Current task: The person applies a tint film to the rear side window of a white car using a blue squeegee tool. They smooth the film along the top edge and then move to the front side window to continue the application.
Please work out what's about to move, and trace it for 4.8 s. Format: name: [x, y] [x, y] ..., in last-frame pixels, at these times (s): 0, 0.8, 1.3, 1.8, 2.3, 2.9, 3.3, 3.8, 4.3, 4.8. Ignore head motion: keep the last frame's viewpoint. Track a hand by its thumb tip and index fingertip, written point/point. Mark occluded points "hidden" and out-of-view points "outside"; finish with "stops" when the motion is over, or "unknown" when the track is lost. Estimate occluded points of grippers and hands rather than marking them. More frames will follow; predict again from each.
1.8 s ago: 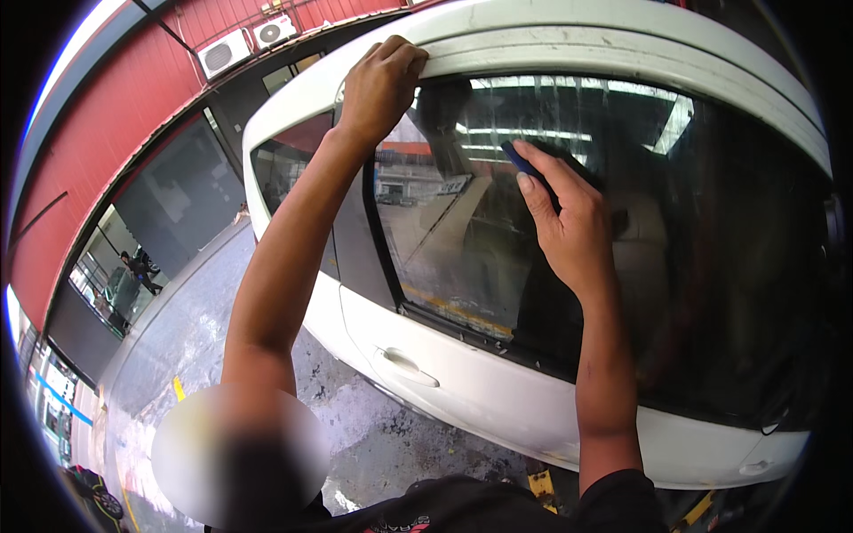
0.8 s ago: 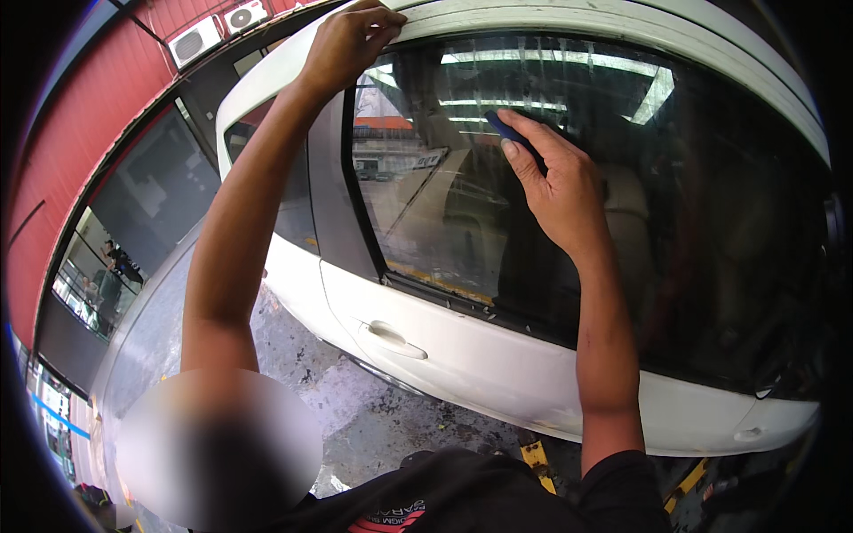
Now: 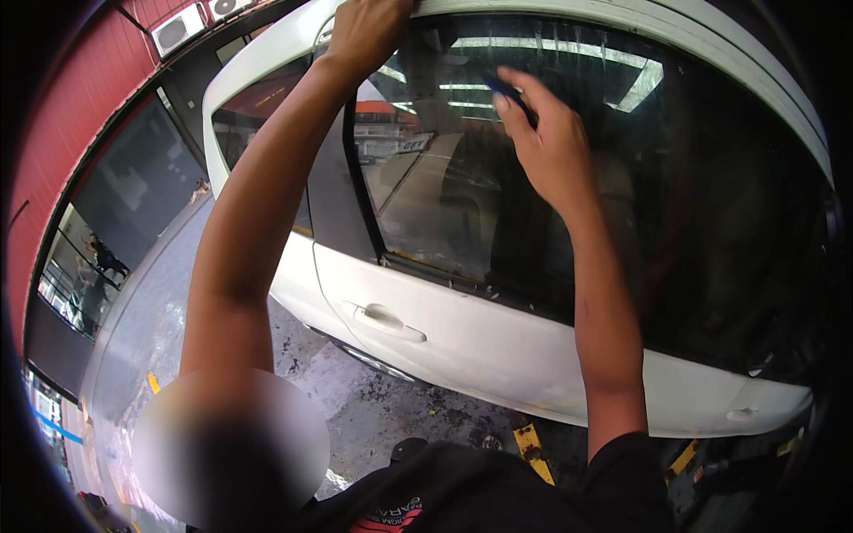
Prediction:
small blue plastic squeegee: [504, 92] outside outside [439, 4] [449, 3] [451, 5] [452, 4] [482, 37] [511, 72] [540, 115]
left hand: [397, 4]/[403, 1] [359, 101]/[364, 76] [359, 104]/[363, 81] [361, 106]/[363, 83] [365, 105]/[367, 86] [369, 109]/[370, 92] [368, 110]/[372, 92] [372, 110]/[375, 95] [373, 109]/[373, 94] [425, 12]/outside
right hand: [497, 98]/[501, 79] outside outside [436, 5]/outside [438, 3]/outside [442, 5]/outside [441, 2]/outside [433, 4]/outside [434, 3]/outside [528, 126]/[543, 108]

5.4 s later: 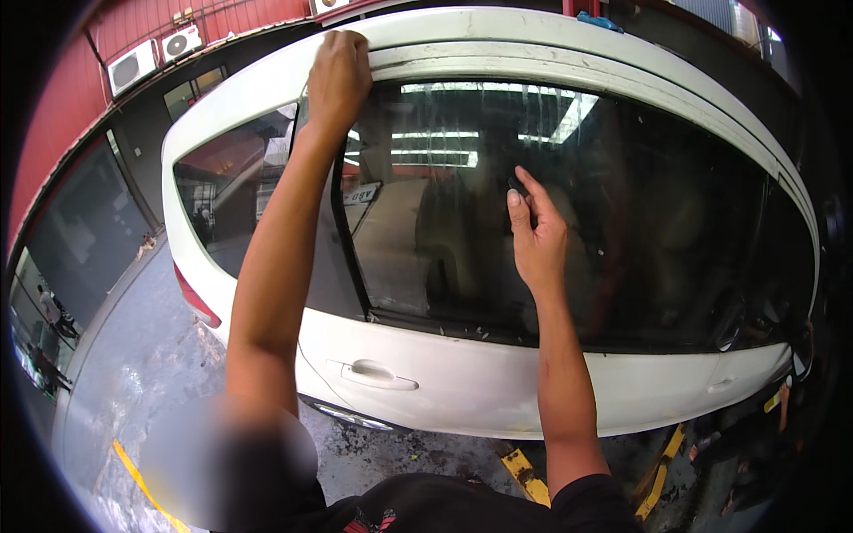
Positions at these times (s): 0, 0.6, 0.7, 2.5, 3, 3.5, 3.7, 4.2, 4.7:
small blue plastic squeegee: [518, 188] [514, 198] [511, 201] [500, 249] [499, 290] [524, 262] [633, 107] outside [491, 1]
left hand: [364, 40]/[359, 39] [405, 54]/[396, 55] [402, 58]/[392, 60] [368, 55]/[377, 39] unknown
right hand: [511, 195]/[517, 176] [510, 206]/[508, 190] [508, 208]/[507, 190] [487, 246]/[487, 230] [488, 287]/[490, 278] [516, 271]/[521, 251] [629, 120]/[629, 99] [492, 2]/[498, 7] [487, 4]/[496, 4]

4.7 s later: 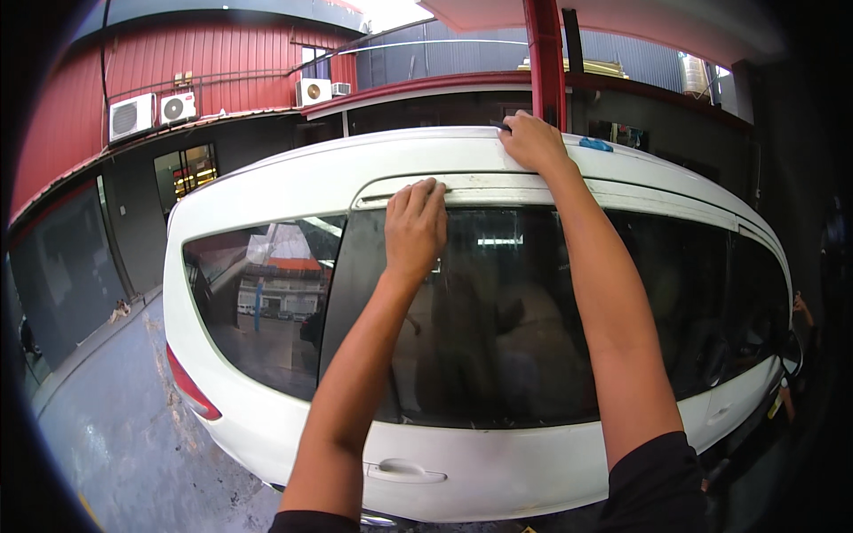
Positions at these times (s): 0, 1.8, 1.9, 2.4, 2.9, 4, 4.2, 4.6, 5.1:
small blue plastic squeegee: [507, 128] hidden hidden hidden hidden [495, 120] [497, 111] [494, 119] [488, 121]
left hand: [440, 202]/[442, 187] [437, 179]/[427, 177] [439, 182]/[433, 179] [438, 184]/[434, 178] [431, 181]/[430, 177] [433, 193]/[435, 188] [434, 196]/[438, 184] [382, 160]/[389, 149] [438, 180]/[431, 177]
right hand: [504, 132]/[509, 129] [495, 125]/[506, 126] [494, 126]/[504, 129] [494, 123]/[505, 123] [495, 125]/[505, 126] [493, 110]/[497, 108] [490, 124]/[501, 128] [492, 121]/[499, 126] [491, 132]/[500, 136]

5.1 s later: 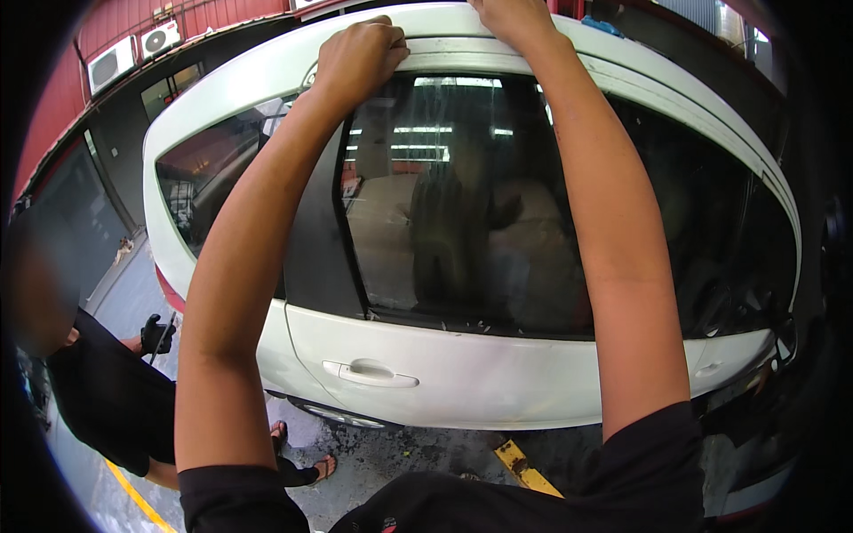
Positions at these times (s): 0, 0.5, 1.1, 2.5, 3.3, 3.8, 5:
small blue plastic squeegee: outside outside outside [455, 39] [409, 46] [420, 60] [412, 50]
left hand: [401, 48]/[395, 47] [395, 53]/[390, 50] [388, 54]/[386, 48] [327, 39]/[328, 32] [369, 78]/[353, 43] [381, 81]/[356, 34] [366, 85]/[347, 38]
right hand: [471, 3]/[484, 9] [472, 0]/[479, 7] [473, 2]/[471, 6] [447, 47]/[462, 39] [404, 47]/[413, 46] [418, 61]/[422, 55] [416, 55]/[413, 46]

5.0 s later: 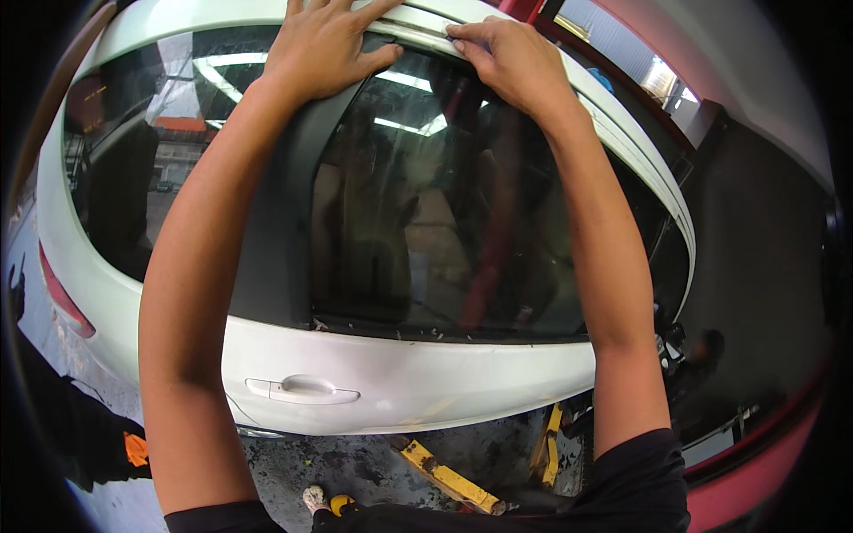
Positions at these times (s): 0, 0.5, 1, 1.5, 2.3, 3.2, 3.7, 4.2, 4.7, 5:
small blue plastic squeegee: [454, 36] [452, 35] [452, 38] [442, 35] hidden [538, 118] [486, 108] [449, 48] [443, 38] [452, 42]
left hand: [390, 51]/outside [391, 51]/outside [394, 51]/outside [388, 45]/outside [392, 49]/outside [446, 51]/[444, 24] outside [408, 55]/[424, 4] [420, 51]/outside [426, 53]/outside
right hand: [461, 44]/[454, 32] [455, 38]/[452, 25] [456, 43]/[456, 33] [445, 42]/[452, 41] [443, 44]/[448, 40] [531, 121]/[536, 114] [491, 116]/[494, 102] [452, 52]/[452, 44] [452, 42]/[447, 36] [446, 42]/[443, 37]

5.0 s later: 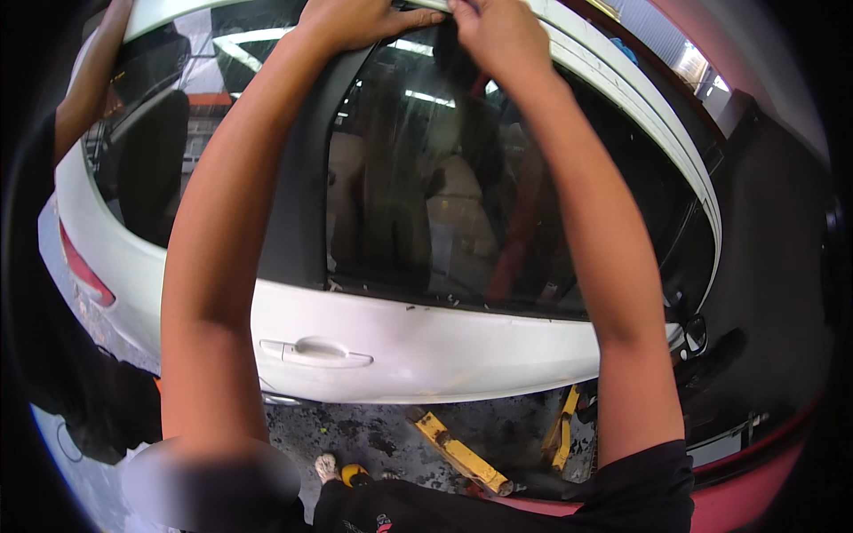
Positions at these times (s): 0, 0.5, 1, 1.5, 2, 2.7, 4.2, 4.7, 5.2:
small blue plastic squeegee: [464, 4] hidden hidden hidden [444, 1] hidden [456, 140] [480, 42] [442, 0]
left hand: [436, 15]/outside [432, 17]/outside [436, 10]/outside [433, 14]/outside [430, 14]/outside [430, 10]/outside [440, 7]/outside outside [419, 23]/outside
right hand: [456, 4]/outside outside [453, 1]/outside outside [451, 4]/outside [445, 6]/outside [453, 145]/[453, 123] [475, 47]/[476, 36] [446, 4]/outside

